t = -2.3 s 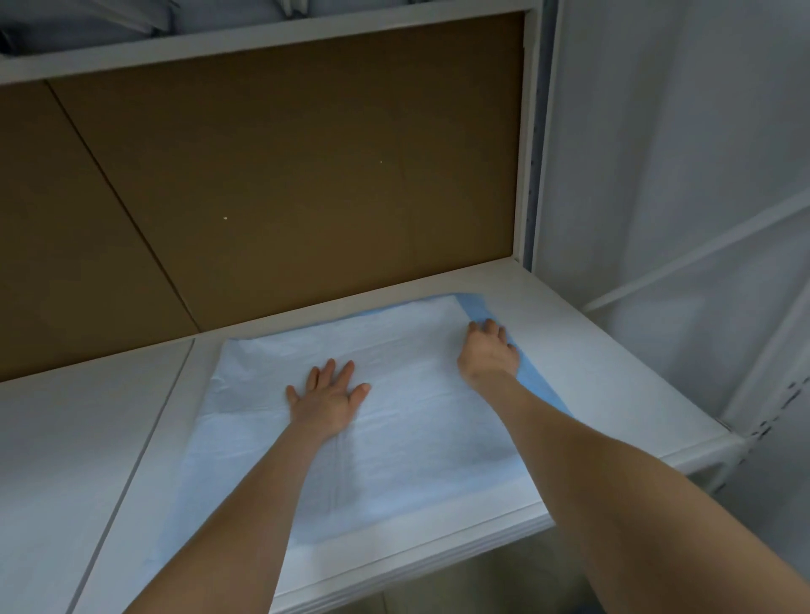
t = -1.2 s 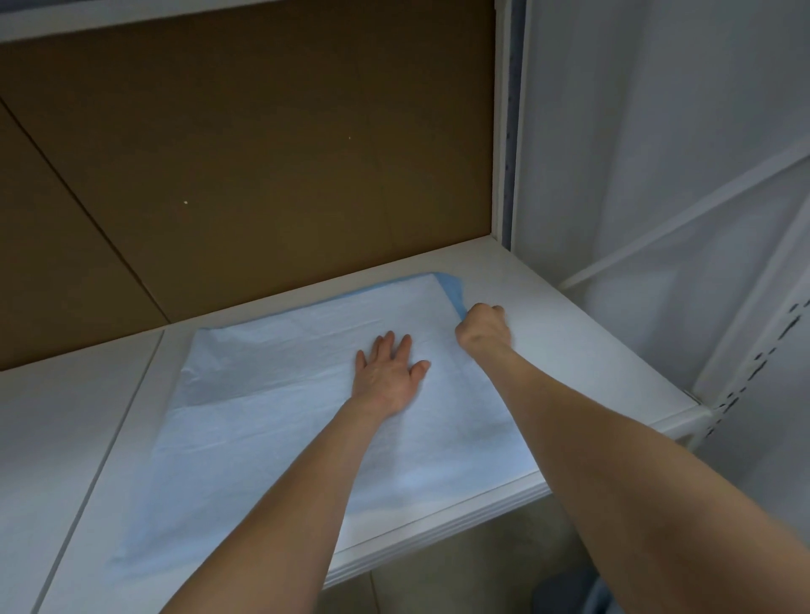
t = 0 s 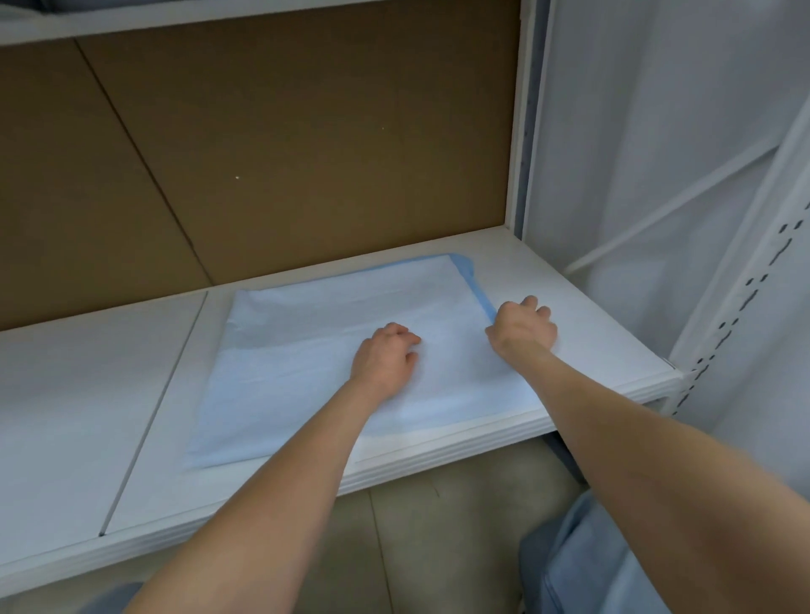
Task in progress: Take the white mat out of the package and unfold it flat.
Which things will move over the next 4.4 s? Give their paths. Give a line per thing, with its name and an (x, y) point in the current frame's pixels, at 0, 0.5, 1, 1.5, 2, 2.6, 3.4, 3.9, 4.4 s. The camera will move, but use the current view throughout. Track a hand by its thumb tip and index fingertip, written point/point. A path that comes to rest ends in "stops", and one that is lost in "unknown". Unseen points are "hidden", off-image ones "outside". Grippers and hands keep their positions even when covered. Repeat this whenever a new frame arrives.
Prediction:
white mat with blue border: (361, 346) (367, 343) (366, 349) (365, 350) (362, 349) (360, 346) (375, 350) (362, 364) (369, 364)
left hand: (410, 346)/(417, 332) (235, 341)/(222, 334) (220, 338)/(214, 343) (209, 347)/(207, 334) (222, 339)/(220, 331) (215, 345)/(212, 338) (281, 316)/(274, 293) (296, 336)/(292, 326) (318, 304)/(301, 304)
right hand: (497, 324)/(508, 314) (365, 319)/(376, 307) (353, 314)/(363, 309) (348, 317)/(359, 308) (346, 319)/(357, 307) (378, 324)/(378, 321) (420, 296)/(432, 286) (412, 307)/(428, 297) (467, 274)/(473, 264)

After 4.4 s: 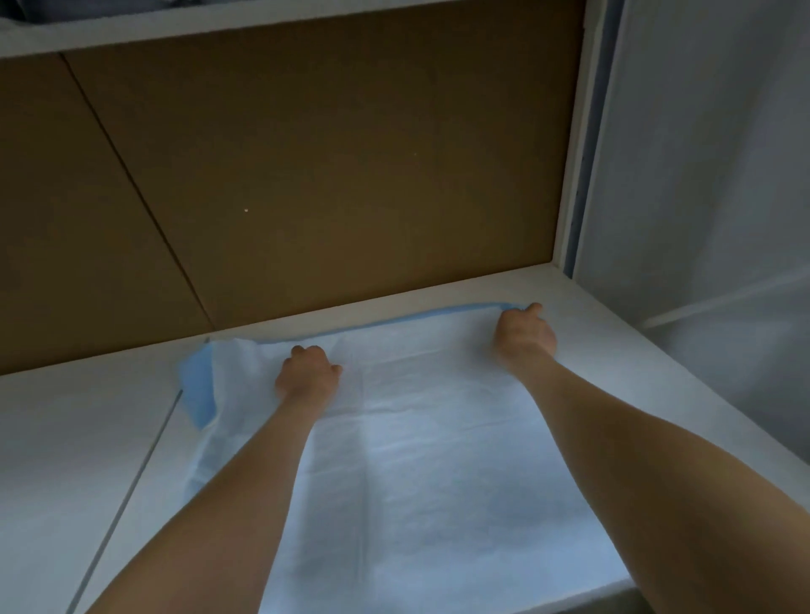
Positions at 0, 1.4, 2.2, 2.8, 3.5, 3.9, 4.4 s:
white mat with blue border: (395, 441) (402, 435) (404, 436) (410, 437) (411, 435) (409, 434) (405, 431)
left hand: (334, 361)/(313, 359) (271, 357)/(264, 347) (263, 363)/(243, 367) (271, 361)/(249, 356) (257, 354)/(259, 350) (244, 360)/(242, 366) (233, 348)/(240, 350)
right hand: (519, 329)/(523, 315) (436, 329)/(455, 307) (380, 351)/(406, 337) stops

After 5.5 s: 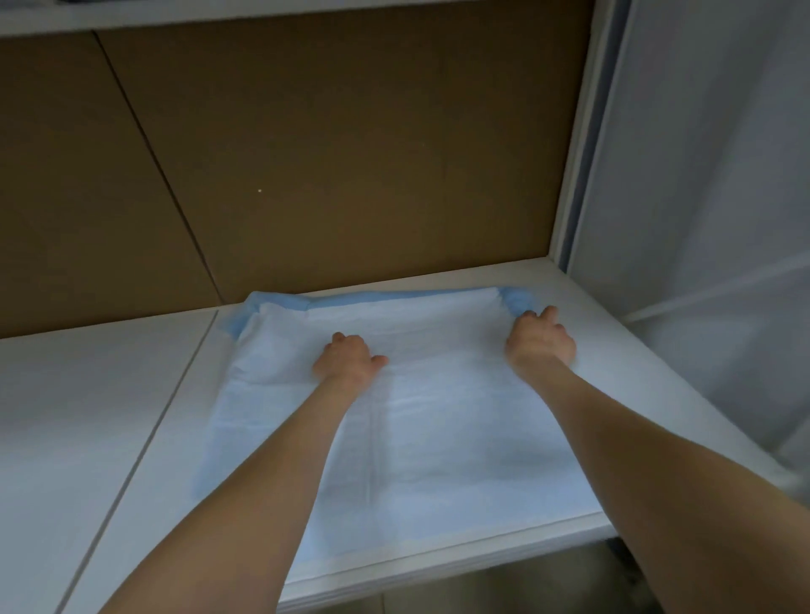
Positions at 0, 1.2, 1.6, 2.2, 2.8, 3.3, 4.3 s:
white mat with blue border: (408, 405) (413, 394) (423, 415) (428, 412) (434, 409) (434, 409) (442, 420)
left hand: (379, 353)/(357, 347) (378, 413)/(369, 397) (370, 497)/(359, 485) (385, 482)/(378, 485) (307, 529)/(308, 475) (313, 502)/(312, 487) (313, 509)/(326, 500)
right hand: (524, 336)/(532, 320) (495, 380)/(508, 367) (507, 477)/(517, 454) (553, 436)/(546, 437) (555, 420)/(545, 421) (548, 445)/(555, 433) (624, 449)/(603, 453)

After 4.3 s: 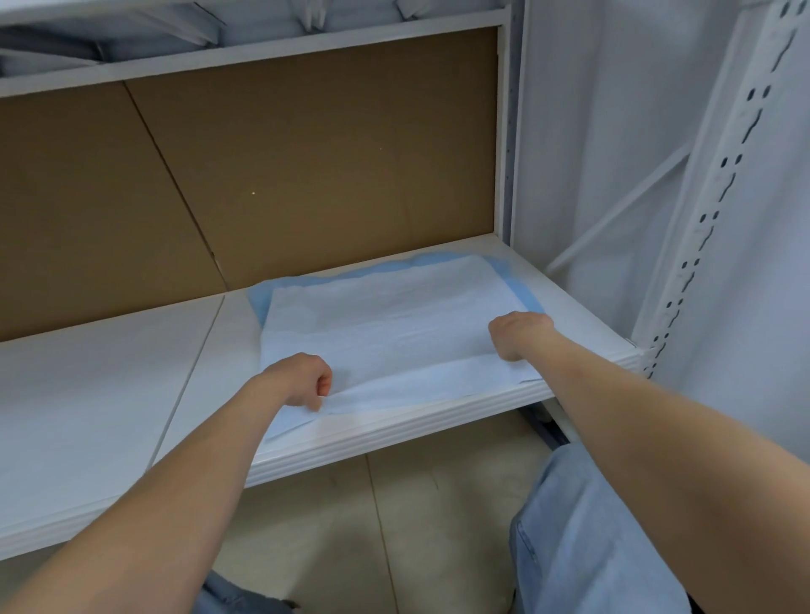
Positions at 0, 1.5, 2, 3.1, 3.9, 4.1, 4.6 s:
left hand: (314, 403)/(322, 394) (317, 374)/(307, 375) (319, 383)/(296, 383) (328, 405)/(317, 393) (280, 357)/(268, 346) (291, 345)/(287, 333) (316, 330)/(312, 330)
right hand: (523, 342)/(512, 349) (429, 343)/(439, 338) (399, 371)/(410, 363) (442, 353)/(440, 357) (400, 344)/(404, 325) (416, 320)/(416, 307) (421, 308)/(418, 300)

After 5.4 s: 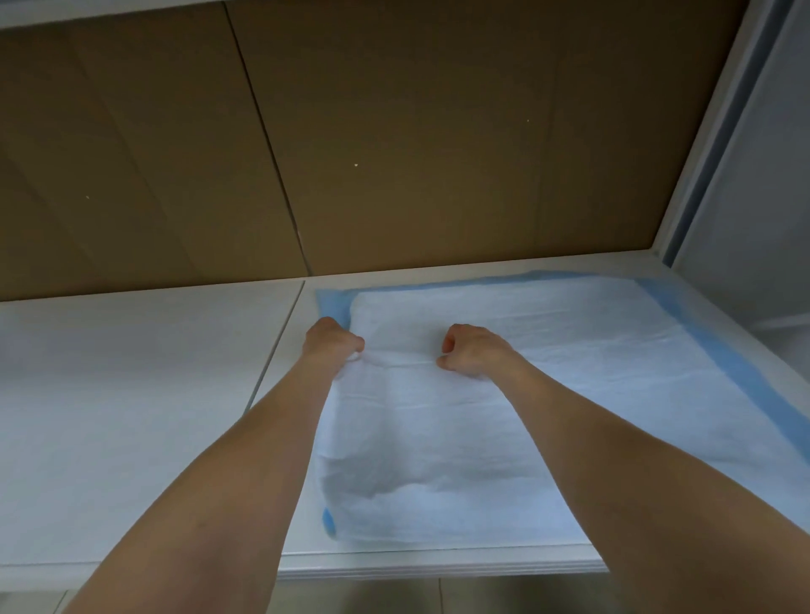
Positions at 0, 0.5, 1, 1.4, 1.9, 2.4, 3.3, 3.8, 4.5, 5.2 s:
white mat with blue border: (532, 386) (532, 389) (532, 383) (535, 383) (538, 387) (539, 394) (553, 396) (547, 400) stops
left hand: (357, 349)/(343, 345) (354, 344)/(356, 337) (360, 339)/(356, 340) (356, 366)/(332, 343) (349, 421)/(328, 407) (348, 419)/(331, 392) (331, 442)/(352, 423) (327, 494)/(329, 483) (573, 471)/(559, 461) (603, 487)/(578, 459)
right hand: (444, 358)/(450, 350) (438, 357)/(449, 349) (436, 353)/(449, 349) (438, 381)/(451, 358) (443, 436)/(461, 429) (434, 451)/(447, 442) (497, 449)/(482, 435) (495, 484)/(474, 457) (640, 472)/(628, 452) (672, 475)/(637, 447)

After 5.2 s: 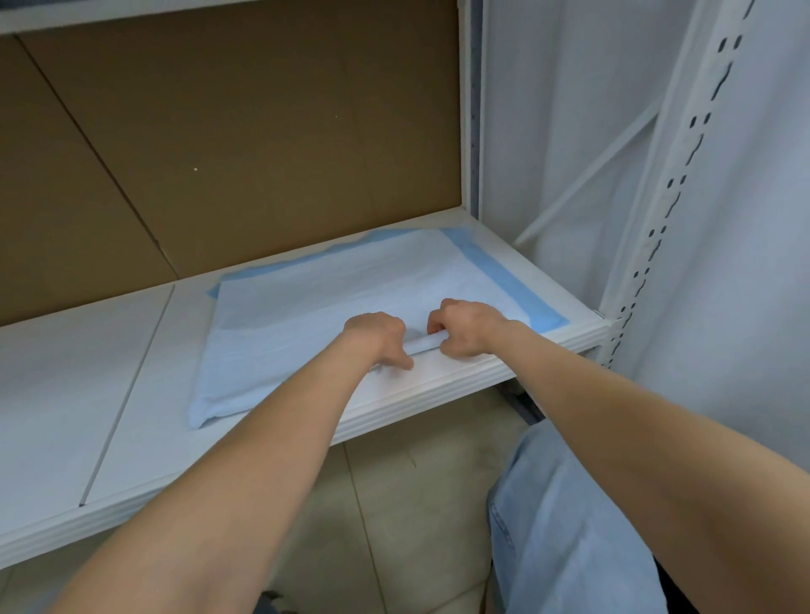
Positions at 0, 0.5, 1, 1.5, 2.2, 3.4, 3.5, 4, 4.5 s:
white mat with blue border: (359, 309) (363, 308) (357, 311) (349, 311) (335, 309) stops
left hand: (403, 356)/(391, 347) (435, 332)/(431, 329) (459, 336)/(436, 336) (433, 306)/(442, 292) (437, 299)/(443, 284) (459, 331)/(461, 320) (457, 327)/(456, 318) (454, 324)/(455, 316) (473, 338)/(462, 318)
right hand: (445, 338)/(430, 330) (497, 317)/(480, 310) (494, 308)/(484, 301) (466, 296)/(487, 289) (469, 285)/(477, 283) (473, 309)/(501, 304) (471, 309)/(495, 307) (479, 307)/(480, 308) (473, 294)/(489, 286)

